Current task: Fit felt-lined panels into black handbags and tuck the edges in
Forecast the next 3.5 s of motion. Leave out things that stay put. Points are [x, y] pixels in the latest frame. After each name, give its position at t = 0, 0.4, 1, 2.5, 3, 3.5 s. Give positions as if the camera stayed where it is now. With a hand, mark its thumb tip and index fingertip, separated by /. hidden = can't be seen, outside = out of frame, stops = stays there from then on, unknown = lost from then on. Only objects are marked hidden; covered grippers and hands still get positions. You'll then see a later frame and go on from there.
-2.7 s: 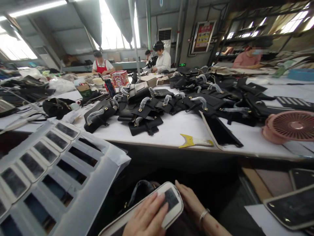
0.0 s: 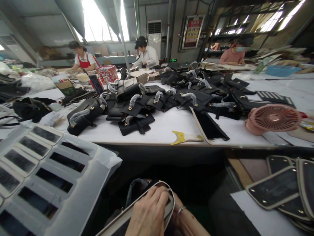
cream-edged panel with dark felt strip: [136, 215] [134, 219] [129, 228] [137, 225] [137, 221] [139, 216]
black handbag with wrapped handle: [135, 199] [130, 204] [120, 215] outside [160, 231] hidden
left hand: [156, 213]/[170, 202] [155, 205]/[165, 194] [147, 195]/[156, 187] [159, 184]/[167, 188] [159, 187]/[166, 186] [156, 186]/[167, 187]

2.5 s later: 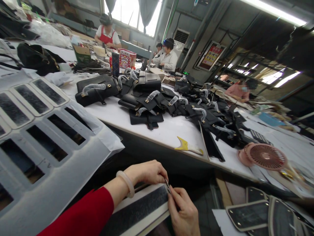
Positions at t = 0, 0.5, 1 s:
cream-edged panel with dark felt strip: [135, 214] [135, 210] [138, 206]
right hand: [169, 194]/[165, 189] [171, 196]/[164, 189] [169, 192]/[166, 199]

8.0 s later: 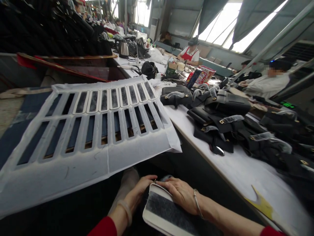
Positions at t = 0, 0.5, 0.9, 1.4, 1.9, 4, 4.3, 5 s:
cream-edged panel with dark felt strip: [172, 214] [167, 212] [166, 208] [173, 217] [191, 220] hidden [189, 214] [186, 218]
black handbag with wrapped handle: [164, 197] [162, 199] [163, 195] [171, 199] [187, 198] hidden [186, 199] [185, 200]
right hand: [165, 187]/[155, 185] [160, 186]/[150, 179] [156, 183]/[145, 185] [162, 188]/[152, 180] [203, 208]/[188, 194] unknown

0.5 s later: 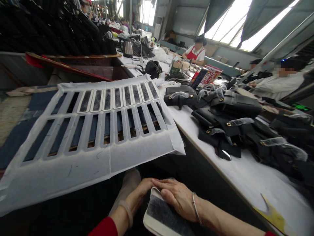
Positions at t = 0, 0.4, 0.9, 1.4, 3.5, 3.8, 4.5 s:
cream-edged panel with dark felt strip: [169, 218] [169, 215] [175, 223] [195, 229] hidden [192, 222] [189, 226]
black handbag with wrapped handle: [164, 203] [165, 200] [173, 204] [191, 205] hidden [190, 205] [188, 207]
right hand: [162, 191]/[152, 182] [158, 187]/[147, 188] [165, 193]/[154, 183] [208, 217]/[191, 200] unknown

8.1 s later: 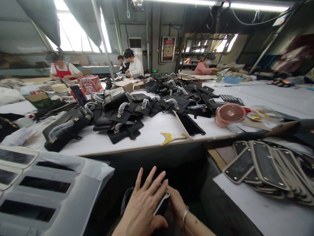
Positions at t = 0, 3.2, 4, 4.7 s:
cream-edged panel with dark felt strip: [147, 213] [150, 204] [146, 210] [149, 205]
black handbag with wrapped handle: [137, 213] [156, 208] [156, 215] [142, 207]
yellow notched tucking tool: [171, 138] [171, 138] [187, 171] [173, 205]
left hand: [161, 224]/[168, 181] [167, 186]/[165, 193] [162, 194]/[165, 189] [161, 192]/[167, 177]

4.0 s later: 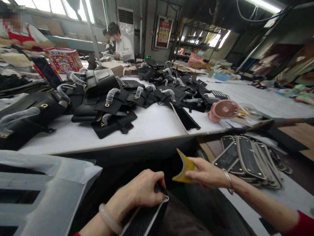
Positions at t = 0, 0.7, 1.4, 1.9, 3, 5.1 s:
cream-edged panel with dark felt strip: [145, 218] [147, 212] [146, 209] [144, 208] [139, 228] [142, 219]
black handbag with wrapped handle: [157, 224] [139, 216] [136, 211] [132, 209] outside [149, 224]
yellow notched tucking tool: [187, 170] [174, 205] [165, 201] [154, 199] outside [164, 166]
left hand: [163, 198]/[165, 191] [160, 195]/[166, 178] [160, 194]/[166, 176] [160, 195]/[166, 174] [155, 182]/[156, 178] [150, 183]/[153, 195]
right hand: [184, 172]/[182, 169] [169, 205]/[173, 212] [162, 202]/[165, 216] [157, 198]/[158, 213] [167, 221]/outside [161, 170]/[167, 178]

